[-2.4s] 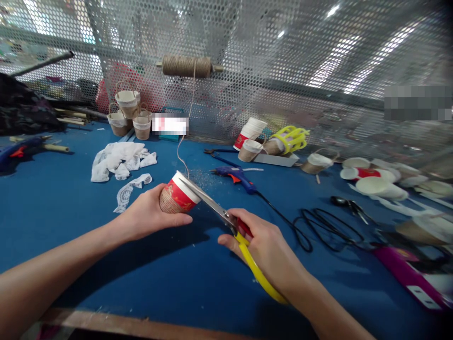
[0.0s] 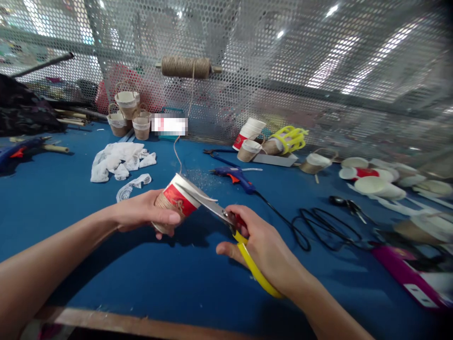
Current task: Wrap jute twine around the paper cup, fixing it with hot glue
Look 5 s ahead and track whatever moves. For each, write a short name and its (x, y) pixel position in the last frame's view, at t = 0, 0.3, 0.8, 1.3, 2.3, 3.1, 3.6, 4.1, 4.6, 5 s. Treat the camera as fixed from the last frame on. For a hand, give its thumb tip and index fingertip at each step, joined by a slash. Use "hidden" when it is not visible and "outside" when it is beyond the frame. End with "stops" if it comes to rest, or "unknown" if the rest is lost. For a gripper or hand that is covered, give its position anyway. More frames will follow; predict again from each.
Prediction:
left hand: (181, 218)/(183, 216) (189, 221)/(185, 212) (182, 213)/(181, 197) (188, 220)/(187, 208) (187, 215)/(187, 208) (178, 211)/(185, 206) (187, 215)/(183, 202) (179, 206)/(185, 201) (188, 216)/(184, 202) (178, 203)/(187, 201)

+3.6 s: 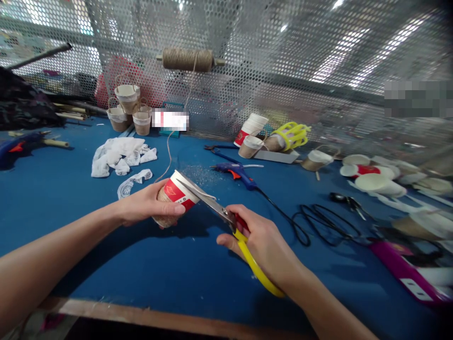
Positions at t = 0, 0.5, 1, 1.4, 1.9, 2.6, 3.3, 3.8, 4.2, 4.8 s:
thin white paper rim strip: (208, 195) (203, 191) (205, 193) (207, 190) (209, 188) (209, 177) (205, 192) (208, 196) stops
left hand: (188, 210)/(184, 198) (180, 201)/(187, 196) (189, 210)/(185, 198) (180, 197)/(188, 196) (189, 207)/(187, 199) (189, 208)/(188, 201) (180, 197)/(186, 192) (189, 208)/(189, 199) (188, 206)/(186, 194) (193, 214)/(185, 194)

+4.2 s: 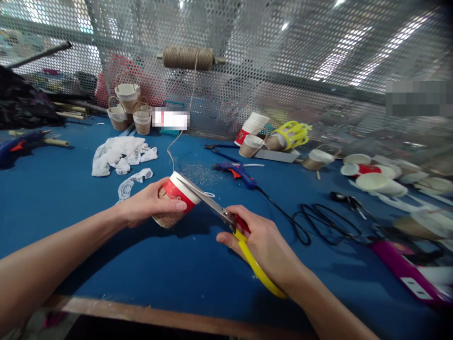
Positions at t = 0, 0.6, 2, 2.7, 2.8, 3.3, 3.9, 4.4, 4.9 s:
red paper cup partly wrapped in twine: (176, 199) (177, 201) (176, 197) (178, 202) (178, 202) (178, 204) (178, 200) (174, 180) (168, 172)
scissors with red and yellow handles: (232, 223) (231, 221) (234, 224) (232, 222) (232, 222) (233, 221) (235, 224) (237, 215) (224, 233)
thin white paper rim strip: (210, 195) (211, 195) (208, 191) (210, 186) (211, 184) (212, 183) (211, 178) (205, 186) (205, 186)
left hand: (189, 206)/(187, 193) (194, 213)/(185, 193) (187, 210)/(187, 185) (190, 221)/(187, 200) (191, 220)/(187, 198) (190, 217)/(191, 201) (189, 216)/(188, 186) (180, 201)/(176, 166) (177, 192)/(166, 150)
right hand: (213, 233)/(224, 222) (210, 237)/(223, 220) (214, 230)/(225, 222) (210, 233)/(224, 219) (211, 233)/(224, 220) (211, 238)/(224, 218) (213, 231)/(224, 222) (219, 226)/(228, 210) (227, 251)/(218, 221)

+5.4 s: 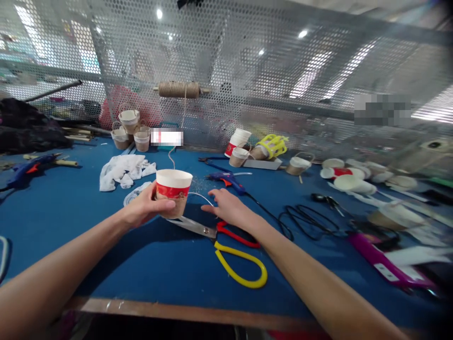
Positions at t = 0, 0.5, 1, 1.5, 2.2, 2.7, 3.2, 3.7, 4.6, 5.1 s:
red paper cup partly wrapped in twine: (173, 193) (173, 194) (178, 202) (186, 204) (187, 212) (188, 211) (176, 197) (165, 183) (190, 202) (192, 247)
scissors with red and yellow handles: (217, 237) (217, 237) (217, 237) (217, 237) (217, 237) (217, 237) (217, 237) (217, 231) (239, 212) (239, 212)
thin white paper rim strip: (201, 195) (212, 194) hidden hidden hidden hidden hidden hidden hidden hidden
left hand: (177, 203)/(181, 186) (173, 199)/(184, 188) (176, 210)/(189, 197) (191, 226)/(187, 193) (190, 226)/(190, 200) (196, 232)/(189, 197) (185, 200)/(181, 191) (170, 181)/(169, 179) (193, 220)/(185, 193) (179, 205)/(179, 173)
right hand: (204, 207)/(209, 198) (218, 194)/(220, 200) (252, 206)/(243, 206) (228, 196)/(224, 187) (198, 206)/(202, 217) (211, 198)/(212, 207) (209, 202)/(208, 204) (213, 232)/(215, 230) (205, 197)/(204, 204) (199, 220)/(203, 226)

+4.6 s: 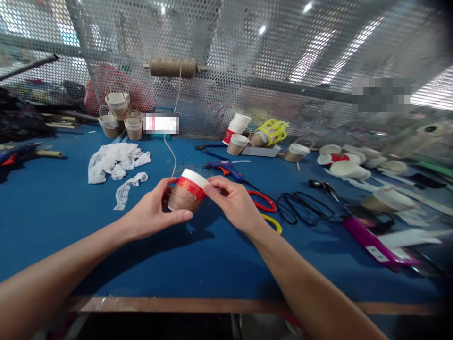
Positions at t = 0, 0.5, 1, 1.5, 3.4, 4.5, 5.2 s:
red paper cup partly wrapped in twine: (188, 193) (190, 239) (188, 231) (184, 205) (192, 219) (187, 201) (183, 202)
blue hot glue gun: (226, 167) (226, 167) (226, 167) (226, 167) (226, 167) (242, 157) (240, 200)
strand of jute twine: (166, 143) (166, 143) (191, 165) (206, 155) (181, 164) (184, 159) (184, 159)
left hand: (191, 211)/(182, 183) (176, 196)/(174, 162) (190, 240)/(184, 231) (186, 217)/(186, 207) (182, 234)/(190, 218) (185, 216)/(188, 211) (186, 211)/(185, 208)
right hand: (203, 186)/(202, 194) (197, 212)/(202, 217) (196, 201)/(189, 208) (224, 173)/(222, 189) (189, 218)/(185, 217) (233, 172)/(232, 171) (228, 217)/(220, 213)

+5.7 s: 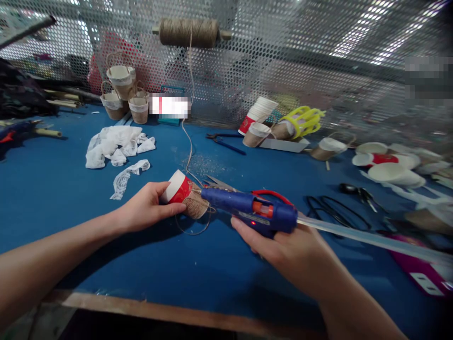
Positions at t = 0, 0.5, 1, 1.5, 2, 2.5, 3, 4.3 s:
blue hot glue gun: (256, 209) (247, 212) (246, 217) (251, 213) (255, 204) (252, 215) (252, 214) (256, 207)
left hand: (188, 207)/(188, 201) (188, 207)/(187, 201) (188, 208)/(188, 204) (187, 211)/(190, 206) (186, 212)/(192, 207) (186, 213)/(190, 208) (185, 214)/(189, 209) (186, 221)/(191, 198)

